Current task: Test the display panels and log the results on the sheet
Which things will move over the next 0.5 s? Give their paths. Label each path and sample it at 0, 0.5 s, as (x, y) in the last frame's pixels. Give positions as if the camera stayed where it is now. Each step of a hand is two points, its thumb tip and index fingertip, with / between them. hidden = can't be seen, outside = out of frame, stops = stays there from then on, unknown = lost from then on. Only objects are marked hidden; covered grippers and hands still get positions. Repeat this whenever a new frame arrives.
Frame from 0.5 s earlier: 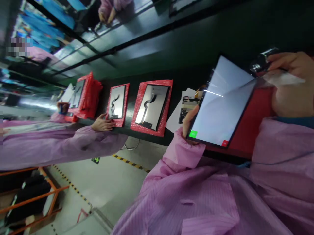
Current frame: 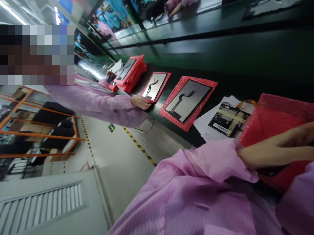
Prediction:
display panel with ribbon cable: (287, 160) outside
left hand: outside (277, 164)/(285, 157)

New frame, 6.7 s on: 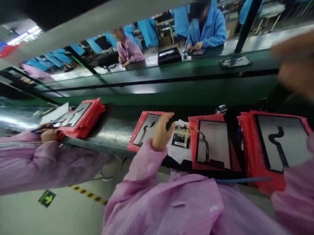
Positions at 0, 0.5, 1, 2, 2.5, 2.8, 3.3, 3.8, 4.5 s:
display panel with ribbon cable: (214, 143) (214, 143) (214, 143) (213, 138) (208, 138) (210, 140) (213, 142) stops
taped test circuit board with orange flex cable: (181, 137) (181, 137) (181, 137) (180, 135) (179, 131) (178, 130) (182, 136) (179, 132) (172, 128)
white and clear pen: hidden (239, 142) (239, 142) (239, 142) (239, 142) (239, 142) (239, 142) (239, 142) (232, 145)
left hand: (174, 122)/(174, 114) (175, 147)/(170, 136) (175, 146)/(171, 137) (196, 133)/(196, 134) (197, 133)/(197, 133) (195, 130)/(196, 129) (186, 146)/(173, 132) (183, 143)/(170, 130) (176, 144)/(170, 139)

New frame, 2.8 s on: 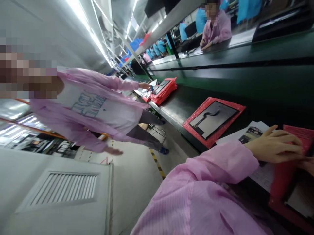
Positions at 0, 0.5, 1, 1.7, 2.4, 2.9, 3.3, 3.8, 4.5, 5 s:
taped test circuit board with orange flex cable: (251, 136) (257, 146) (253, 139) (244, 127) stops
white and clear pen: outside outside outside outside outside (283, 165) (261, 161) (265, 172) (287, 162) (272, 152)
left hand: (296, 151)/(296, 150) (260, 162)/(243, 135) (254, 155)/(240, 130) (242, 151)/(234, 140) (231, 157)/(234, 145) (237, 153)/(234, 143) (233, 152)/(235, 140) (236, 155)/(235, 142) (239, 155)/(237, 139) (239, 154)/(239, 144)

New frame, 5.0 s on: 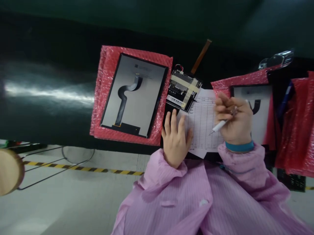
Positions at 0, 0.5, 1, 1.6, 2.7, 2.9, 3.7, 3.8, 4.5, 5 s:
white and clear pen: (225, 121) (218, 124) (222, 128) (221, 129) (221, 129) (221, 129) (222, 129) (222, 129) (223, 129) (275, 152)
left hand: (190, 128)/(185, 116) (189, 129)/(191, 121) (189, 129)/(188, 120) (189, 129)/(188, 120) (188, 129)/(189, 120) (188, 129)/(188, 120) (188, 129)/(189, 120) (188, 129)/(189, 120) (189, 128)/(188, 120) (194, 131)/(191, 123)
right hand: (241, 90)/(222, 97) (202, 113)/(201, 108) (196, 115)/(200, 123) (195, 115)/(199, 123) (196, 114)/(202, 124) (196, 114)/(202, 124) (197, 114)/(202, 123) (197, 114)/(202, 123) (198, 114)/(202, 124) (264, 129)/(265, 113)

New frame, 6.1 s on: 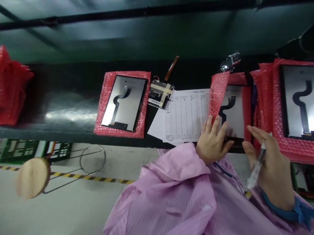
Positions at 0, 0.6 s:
display panel with ribbon cable: (234, 112) (237, 97)
red bubble wrap sleeve: (228, 108) (231, 98)
white and clear pen: (259, 163) (231, 113)
right hand: (241, 144)/(249, 126) (211, 102)/(207, 101)

